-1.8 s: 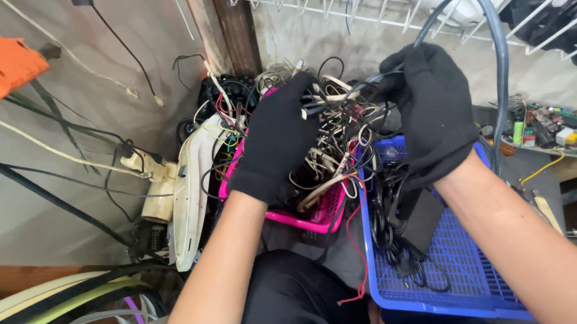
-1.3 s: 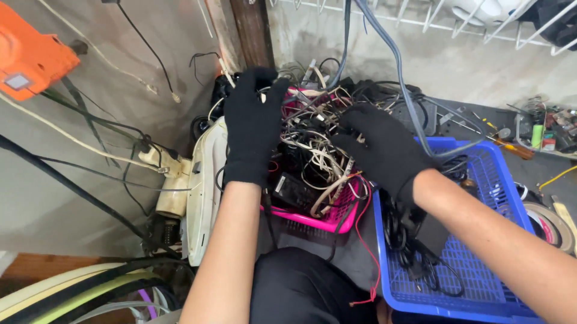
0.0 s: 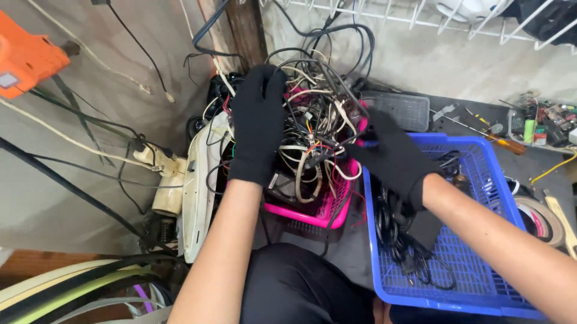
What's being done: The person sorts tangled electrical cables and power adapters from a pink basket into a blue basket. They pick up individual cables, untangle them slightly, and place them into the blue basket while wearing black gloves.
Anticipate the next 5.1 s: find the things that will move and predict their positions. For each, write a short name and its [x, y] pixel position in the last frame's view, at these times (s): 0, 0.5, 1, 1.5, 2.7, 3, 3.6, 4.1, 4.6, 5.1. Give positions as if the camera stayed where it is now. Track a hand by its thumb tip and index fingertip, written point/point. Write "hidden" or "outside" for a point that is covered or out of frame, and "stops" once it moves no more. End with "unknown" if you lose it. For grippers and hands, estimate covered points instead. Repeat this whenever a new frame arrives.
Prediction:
thick dark gray power cord: [334, 30] [343, 45] [318, 61] stops
tangled bunch of black and white cables: [311, 131] [310, 129] [318, 140] [321, 137] [307, 127] [317, 136] [315, 136] [313, 130] [314, 126] [311, 141]
left hand: [281, 72]/[281, 77] [245, 71]/[245, 74] [317, 129]/[315, 127] [352, 147]/[341, 101] [344, 143]/[350, 128] [313, 132]/[313, 134] [311, 154]/[314, 136] [332, 156]/[324, 156] [328, 140]/[329, 131] [350, 110]/[375, 94]
right hand: [343, 147]/[355, 109] [363, 121]/[359, 120] [349, 143]/[369, 119] [344, 160]/[337, 150] [344, 162]/[342, 136] [366, 153]/[360, 142] [365, 134]/[373, 127] [359, 152]/[358, 142] [352, 153]/[355, 140] [343, 165]/[339, 135]

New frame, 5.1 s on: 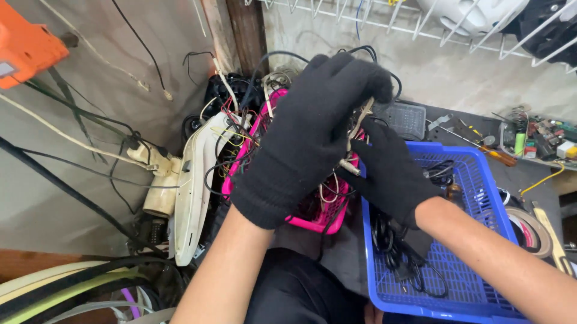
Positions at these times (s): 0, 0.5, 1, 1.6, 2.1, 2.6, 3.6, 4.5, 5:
flat beige cable: [362, 117] [357, 127] [450, 56] [473, 26] [480, 87] [482, 82] [389, 53] [386, 71] [435, 124]
tangled bunch of black and white cables: [311, 144] [309, 134] [293, 129] [317, 136] [283, 137] [283, 137] [307, 140] [311, 138] [296, 133]
left hand: [357, 115]/[384, 100] [355, 139]/[359, 89] [370, 130]/[371, 126] [316, 99]/[320, 87] [373, 97]/[402, 68] [404, 121]/[416, 90] [273, 93]/[268, 90] [329, 100]/[326, 101] [383, 128]/[369, 144]
right hand: [342, 170]/[339, 139] [371, 131]/[366, 124] [508, 50]/[468, 57] [503, 69]/[482, 66] [364, 135]/[351, 144] [380, 135]/[369, 130] [362, 114]/[348, 114] [383, 122]/[379, 108] [449, 128]/[431, 121]

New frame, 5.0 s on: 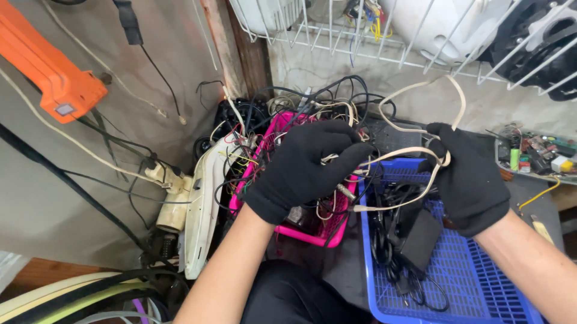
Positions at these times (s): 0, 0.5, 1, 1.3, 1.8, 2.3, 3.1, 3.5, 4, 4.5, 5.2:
flat beige cable: [419, 144] [487, 146] [480, 186] [449, 211] [452, 222] [452, 221] [438, 219] [417, 223] [456, 220] [463, 185] [458, 217]
left hand: [369, 149]/[359, 162] [394, 177]/[376, 192] [428, 229]/[422, 224] [417, 244]/[470, 218] [430, 249]/[430, 228] [385, 217]/[372, 211] [411, 145]/[400, 153] [379, 148]/[366, 158] [454, 182]/[449, 169] [427, 184]/[419, 184] [458, 191]/[444, 198]
right hand: [437, 146]/[421, 140] [530, 131]/[508, 149] [499, 193]/[497, 182] [461, 215]/[447, 196] [468, 228]/[465, 214] [515, 182]/[518, 210] [485, 205]/[476, 210] [484, 204]/[473, 208] [504, 176]/[467, 179] [558, 141]/[505, 125] [492, 170]/[462, 161]

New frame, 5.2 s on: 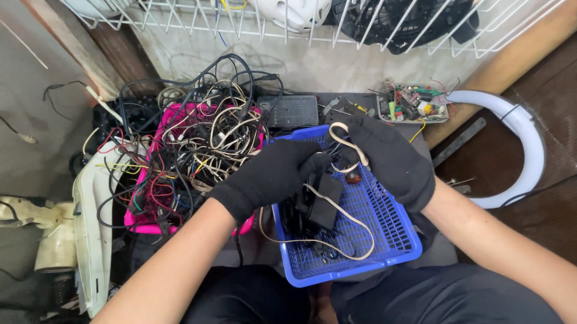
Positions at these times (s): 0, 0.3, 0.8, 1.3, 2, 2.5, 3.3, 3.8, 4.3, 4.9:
flat beige cable: [341, 176] [328, 190] [327, 180] [320, 196] [330, 179] [330, 181] [321, 166] [317, 156] [314, 162] [339, 180]
left hand: [331, 153]/[326, 161] [340, 150]/[333, 157] [325, 156]/[318, 152] [314, 124]/[308, 140] [345, 117]/[350, 120] [332, 108]/[335, 104] [308, 103]/[305, 81] [317, 95]/[327, 119] [323, 133]/[323, 153] [351, 198]/[325, 209]
right hand: [360, 126]/[338, 123] [332, 130]/[319, 117] [359, 114]/[346, 108] [358, 131]/[349, 136] [341, 157]/[327, 137] [329, 176]/[315, 150] [315, 170]/[314, 172] [322, 166]/[323, 176] [340, 160]/[328, 162] [345, 142]/[343, 151]

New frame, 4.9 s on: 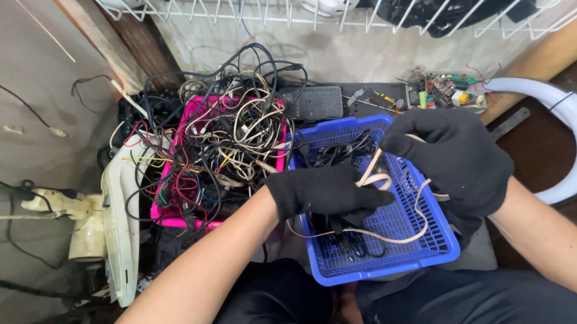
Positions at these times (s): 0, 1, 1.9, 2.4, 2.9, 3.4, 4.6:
flat beige cable: [379, 178] [367, 171] [362, 134] [386, 151] [385, 154] [390, 156] [386, 110]
left hand: [391, 198]/[363, 209] [343, 113]/[352, 145] [321, 93]/[332, 83] [384, 133]/[384, 111] [380, 163]/[378, 141] [377, 166]/[392, 172] [379, 103]/[380, 125]
right hand: [386, 138]/[383, 147] [410, 108]/[405, 138] [359, 162]/[365, 158] [382, 129]/[374, 132] [393, 148]/[371, 137] [470, 113]/[470, 123] [351, 168]/[344, 175]

